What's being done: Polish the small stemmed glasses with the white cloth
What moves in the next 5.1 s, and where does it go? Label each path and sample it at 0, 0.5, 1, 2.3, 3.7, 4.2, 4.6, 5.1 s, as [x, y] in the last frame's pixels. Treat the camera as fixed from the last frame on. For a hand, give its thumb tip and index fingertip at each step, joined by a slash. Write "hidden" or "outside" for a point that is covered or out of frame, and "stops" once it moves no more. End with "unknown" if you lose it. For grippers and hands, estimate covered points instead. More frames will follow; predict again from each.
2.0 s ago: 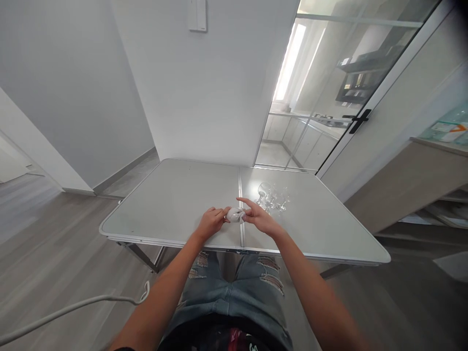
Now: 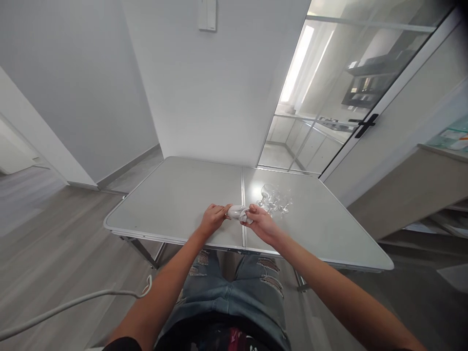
white cloth: [241, 214] [239, 211] [238, 213] [250, 198] [231, 202] [223, 204] [231, 205] [231, 202]
small clear stemmed glass: [233, 213] [233, 212] [234, 213] [222, 204] [223, 210] [225, 210] [227, 209] [225, 204]
left hand: [227, 214]/[231, 206] [230, 217]/[233, 206] [229, 216]/[232, 206] [222, 208]/[220, 200] [222, 210]/[223, 213] [224, 215]/[222, 220] [227, 216]/[225, 217] [221, 208]/[222, 210]
right hand: [246, 213]/[254, 214] [251, 221]/[253, 223] [243, 214]/[250, 216] [256, 201]/[260, 198] [228, 213]/[233, 196] [224, 215]/[215, 209] [225, 198]/[230, 203] [235, 202]/[230, 198]

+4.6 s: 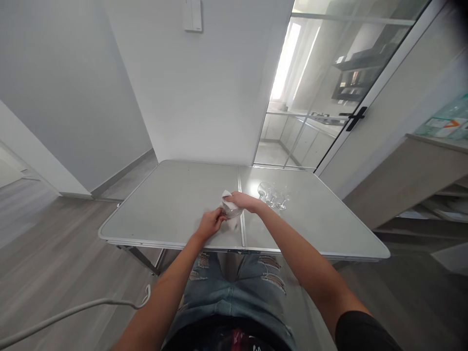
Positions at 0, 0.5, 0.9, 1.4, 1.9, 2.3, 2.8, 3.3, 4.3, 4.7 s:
white cloth: [229, 206] [228, 203] [219, 197] [218, 197] [224, 201] [222, 205] [215, 202] [217, 200] [221, 205] [223, 212]
small clear stemmed glass: [225, 211] [223, 205] [221, 205] [219, 204] [218, 204] [216, 204] hidden hidden [216, 202] [218, 204]
left hand: [226, 217]/[224, 218] [219, 210]/[220, 212] [216, 211]/[216, 213] [221, 213]/[220, 215] [218, 209]/[218, 211] [215, 206]/[216, 208] [217, 208]/[219, 211] [219, 214]/[220, 217] [216, 207]/[218, 207] [220, 209]/[218, 204]
right hand: [222, 200]/[228, 204] [233, 203]/[228, 199] [212, 216]/[204, 205] [217, 196]/[216, 201] [227, 189]/[220, 193] [228, 199]/[220, 198] [220, 206]/[219, 190] [214, 210]/[212, 209] [224, 200]/[218, 197] [224, 208]/[220, 208]

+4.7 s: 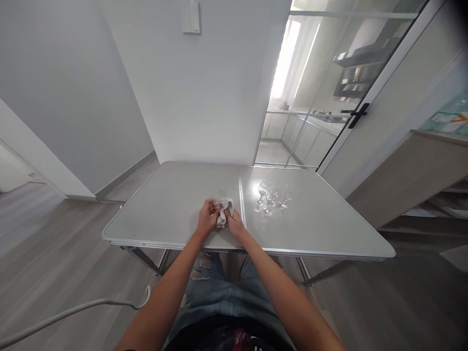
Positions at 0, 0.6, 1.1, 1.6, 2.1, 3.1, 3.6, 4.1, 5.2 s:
white cloth: [224, 213] [226, 220] [219, 213] [223, 221] [217, 219] [222, 222] [218, 222] [218, 213] [243, 208]
small clear stemmed glass: [219, 205] [219, 205] [214, 206] [214, 207] [213, 206] [213, 207] [211, 206] [210, 205] [210, 202]
left hand: [221, 210]/[219, 205] [218, 209]/[219, 199] [217, 207]/[216, 200] [212, 208]/[218, 202] [216, 207]/[216, 202] [212, 206]/[218, 204] [212, 206]/[215, 203] [214, 206]/[214, 199] [209, 202]/[207, 195]
right hand: [224, 208]/[221, 208] [221, 217]/[220, 222] [220, 217]/[220, 215] [220, 216]/[216, 219] [217, 218]/[218, 216] [220, 216]/[215, 221] [214, 219]/[213, 222] [217, 218]/[219, 217] [253, 204]/[244, 206]

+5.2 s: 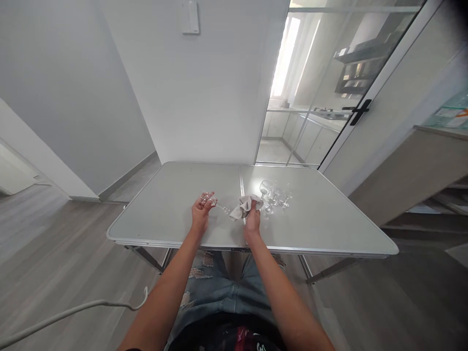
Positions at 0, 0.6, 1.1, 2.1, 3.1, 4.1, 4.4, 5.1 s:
white cloth: [244, 207] [234, 203] [231, 206] [233, 203] [238, 210] [226, 226] [245, 229] [287, 227]
small clear stemmed glass: [211, 201] [213, 201] [212, 201] [212, 201] [210, 202] [219, 205] [240, 206] [285, 200]
left hand: [210, 201]/[208, 194] [220, 207]/[211, 196] [217, 205]/[208, 196] [217, 206]/[209, 197] [215, 205]/[206, 193] [222, 212]/[217, 196] [227, 213]/[226, 206] [230, 213]/[227, 220]
right hand: [253, 202]/[245, 204] [235, 207]/[232, 205] [233, 206]/[229, 205] [235, 203]/[232, 202] [238, 211]/[238, 204] [221, 213]/[222, 214] [242, 211]/[242, 214] [284, 205]/[284, 206]

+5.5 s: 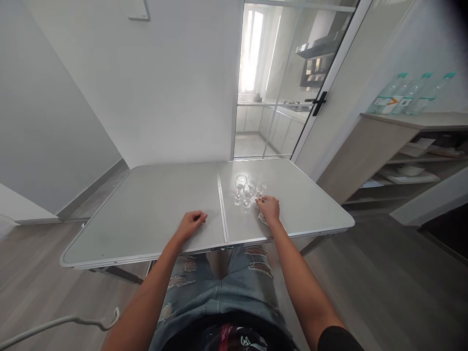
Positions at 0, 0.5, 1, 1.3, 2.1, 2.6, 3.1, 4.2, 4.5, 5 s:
white cloth: [263, 217] [257, 229] [244, 227] [245, 226] [251, 233] [268, 223] [266, 223] [264, 220] [242, 222] [197, 217]
small clear stemmed glass: [260, 193] [259, 195] [259, 195] [259, 195] [259, 195] [259, 195] [261, 194] [261, 193] [237, 195] [188, 196]
small clear stemmed glass: [241, 196] [241, 196] [241, 196] [241, 196] [241, 196] [241, 196] [242, 194] [234, 192] [191, 194] [165, 200]
left hand: [206, 216]/[204, 224] [211, 222]/[208, 227] [208, 224]/[207, 228] [208, 224]/[207, 228] [209, 220]/[206, 226] [247, 207]/[240, 200] [252, 205]/[246, 199] [240, 196]/[240, 195] [197, 199]/[197, 199] [173, 205]/[173, 206]
right hand: [257, 199]/[259, 199] [225, 221]/[227, 225] [213, 224]/[215, 226] [213, 223]/[215, 225] [241, 210]/[245, 217] [259, 202]/[264, 200] [257, 202]/[260, 202] [258, 200]/[259, 202] [237, 200]/[236, 203] [187, 200]/[189, 201]

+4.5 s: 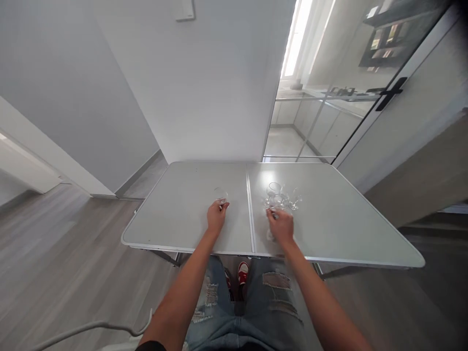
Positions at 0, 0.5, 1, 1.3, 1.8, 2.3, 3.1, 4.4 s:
white cloth: [272, 234] [225, 219] [228, 222] [277, 238] [301, 230] [296, 225] [296, 221] [275, 232]
small clear stemmed glass: [269, 205] [218, 197] stops
small clear stemmed glass: [222, 197] [198, 199] [198, 198] [199, 197] [200, 201] stops
small clear stemmed glass: [273, 194] [273, 194] [273, 194] [273, 194] [273, 194] [271, 196] [227, 208] [190, 213]
small clear stemmed glass: [295, 199] [295, 199] [295, 199] [295, 199] [295, 199] [295, 198] [314, 205] [211, 209]
left hand: [228, 203]/[227, 202] [205, 205]/[205, 205] [204, 204]/[203, 205] [204, 205]/[201, 205] [206, 212]/[198, 210] [271, 203]/[267, 199] [233, 211]/[231, 210] [196, 222]/[189, 219]
right hand: [268, 210]/[267, 211] [217, 201]/[219, 202] [221, 204]/[224, 198] [277, 213]/[276, 215] [297, 204]/[305, 202] [295, 203]/[296, 203] [307, 201]/[304, 202] [275, 205]/[290, 204]

